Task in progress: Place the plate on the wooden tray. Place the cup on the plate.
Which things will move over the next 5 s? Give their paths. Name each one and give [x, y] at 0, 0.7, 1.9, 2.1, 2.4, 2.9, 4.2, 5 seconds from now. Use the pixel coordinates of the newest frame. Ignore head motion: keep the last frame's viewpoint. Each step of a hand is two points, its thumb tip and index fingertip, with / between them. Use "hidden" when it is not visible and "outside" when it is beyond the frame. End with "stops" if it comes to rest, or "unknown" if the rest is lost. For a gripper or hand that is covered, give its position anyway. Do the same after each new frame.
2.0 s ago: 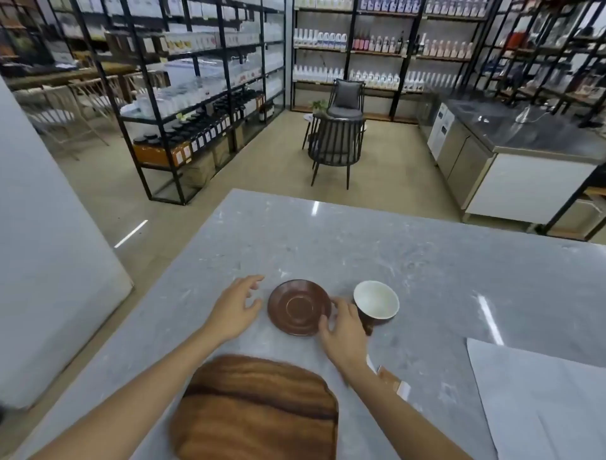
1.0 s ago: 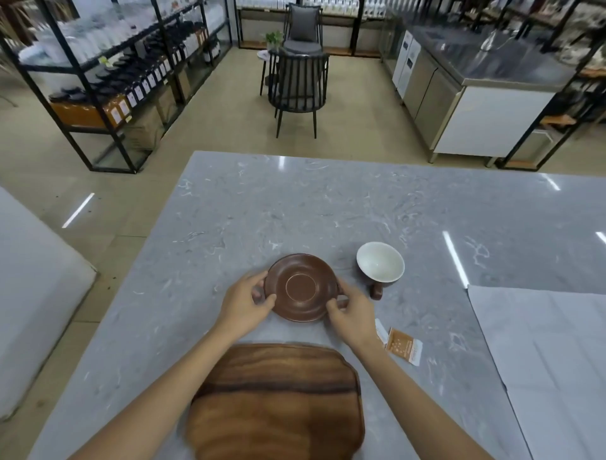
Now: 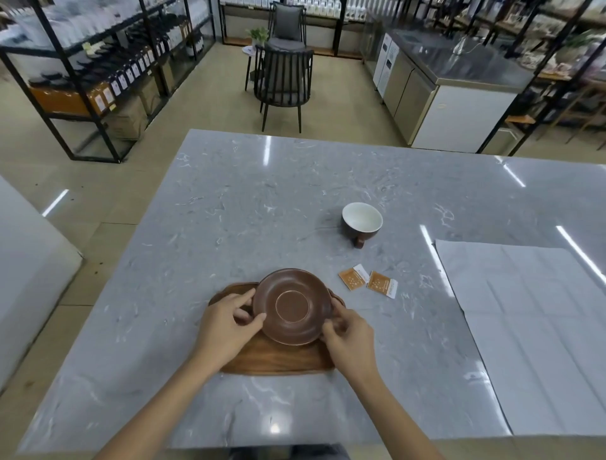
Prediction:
brown saucer plate: [293, 306] [287, 320] [287, 322] [287, 321] [287, 321] [285, 321] [285, 328] [285, 328]
left hand: [264, 317]/[255, 287] [266, 340]/[249, 306] [263, 341]/[248, 307] [263, 341]/[249, 308] [261, 340]/[248, 308] [256, 343]/[246, 309] [276, 273]/[277, 257] [358, 223]/[349, 198]
right hand: [328, 323]/[321, 295] [314, 340]/[325, 309] [315, 345]/[327, 317] [315, 344]/[326, 316] [313, 345]/[325, 316] [311, 343]/[323, 315] [348, 289]/[346, 279] [361, 242]/[358, 247]

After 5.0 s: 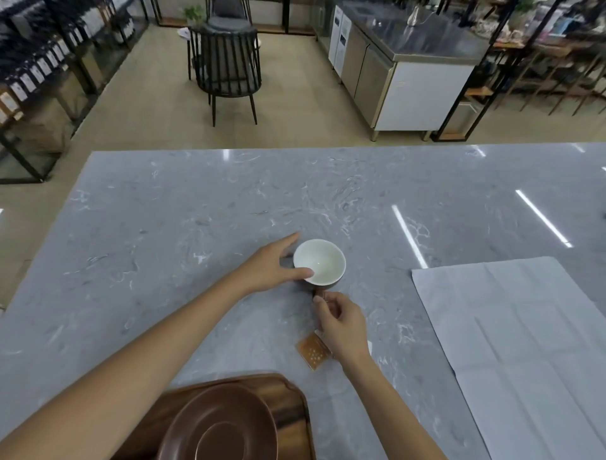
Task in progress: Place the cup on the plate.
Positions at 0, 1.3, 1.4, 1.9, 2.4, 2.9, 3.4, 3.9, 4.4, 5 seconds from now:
brown cup with white interior: [319, 265] [262, 307] [254, 319] [220, 392] [208, 446] outside outside [215, 453] stops
left hand: [313, 276]/[301, 235] [262, 340]/[255, 274] [255, 354]/[247, 286] [217, 442]/[206, 356] outside/[193, 406] outside/[190, 432] outside/[181, 433] outside/[179, 432] outside/[178, 439] outside/[152, 429]
right hand: [320, 298]/[317, 305] [276, 349]/[262, 352] [271, 360]/[256, 364] [243, 444]/[233, 454] outside outside outside outside/[250, 433] outside/[248, 433] outside/[255, 433]

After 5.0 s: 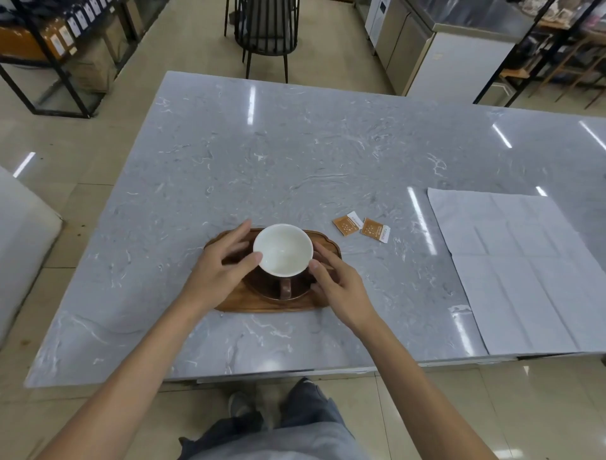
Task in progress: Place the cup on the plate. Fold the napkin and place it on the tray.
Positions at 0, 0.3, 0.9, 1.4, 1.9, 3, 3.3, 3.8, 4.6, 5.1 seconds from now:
white napkin: [522, 260] [522, 260] [522, 260] [512, 264] [531, 247] [484, 248] [459, 245] [480, 281] [467, 281] [470, 283]
left hand: [259, 256]/[250, 221] [322, 276]/[331, 248] [503, 367]/[502, 331] [504, 343]/[516, 344] [540, 246]/[576, 249] [517, 131]/[515, 134] [457, 170]/[458, 169] [472, 264]/[479, 257] [441, 339]/[449, 336] [447, 337]/[445, 332]
right hand: [312, 262]/[313, 241] [359, 281]/[349, 278] [531, 338]/[525, 323] [600, 365]/[582, 341] outside outside outside outside [603, 319]/[599, 314] outside/[604, 323]

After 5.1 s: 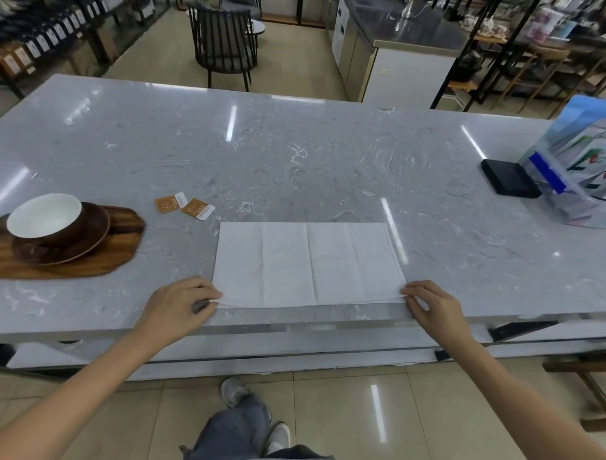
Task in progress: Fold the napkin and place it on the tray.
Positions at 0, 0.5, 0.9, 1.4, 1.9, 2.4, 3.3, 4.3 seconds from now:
white napkin: [310, 264] [311, 265] [310, 264] [310, 262] [322, 268] [327, 266] [345, 276] [359, 276]
left hand: [213, 302]/[218, 299] [221, 314]/[221, 309] [270, 255]/[270, 234] [251, 248]/[244, 227] [261, 306]/[250, 290] [250, 329]/[270, 309] [314, 304]/[298, 310] [300, 290]/[303, 289]
right hand: [412, 301]/[406, 294] [412, 305]/[405, 296] [364, 255]/[366, 238] [360, 233]/[360, 220] [314, 213]/[313, 200] [298, 356]/[312, 319] [344, 365]/[372, 318] [424, 314]/[424, 309]

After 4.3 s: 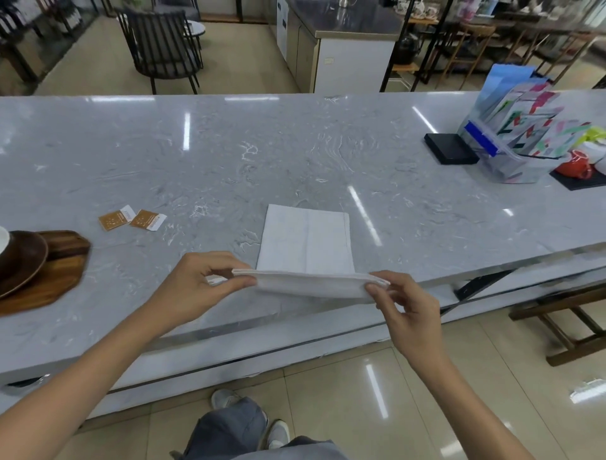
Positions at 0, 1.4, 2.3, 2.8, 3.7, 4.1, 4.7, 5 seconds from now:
white napkin: [307, 258] [306, 247] [308, 245] [306, 241] [296, 258] [284, 279] [259, 268] [254, 254]
left hand: [252, 281]/[255, 280] [267, 209]/[266, 212] [272, 204]/[267, 208] [300, 248]/[302, 229] [270, 287]/[272, 262] [240, 327]/[257, 306] [210, 231]/[212, 230] [209, 223]/[211, 222]
right hand: [372, 283]/[370, 277] [345, 212]/[348, 210] [349, 212]/[355, 212] [311, 245]/[320, 225] [323, 307]/[323, 271] [337, 310]/[325, 294] [311, 222]/[309, 215] [301, 211]/[300, 214]

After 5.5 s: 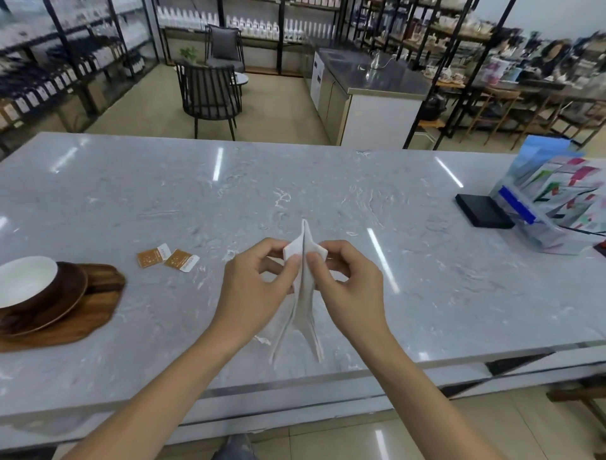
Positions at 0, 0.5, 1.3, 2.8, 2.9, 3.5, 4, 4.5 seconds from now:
white napkin: [303, 289] [312, 289] [292, 293] [272, 335] stops
left hand: [299, 255]/[302, 251] [288, 273]/[293, 244] [259, 296]/[259, 262] [254, 354]/[259, 337] [259, 364]/[263, 342] [270, 329]/[264, 300] [267, 337]/[262, 303] [252, 343]/[254, 325]
right hand: [314, 253]/[311, 254] [323, 250]/[317, 249] [310, 255]/[304, 256] [297, 349]/[293, 339] [298, 351]/[297, 342] [278, 319]/[281, 293] [282, 330]/[285, 299] [293, 335]/[290, 320]

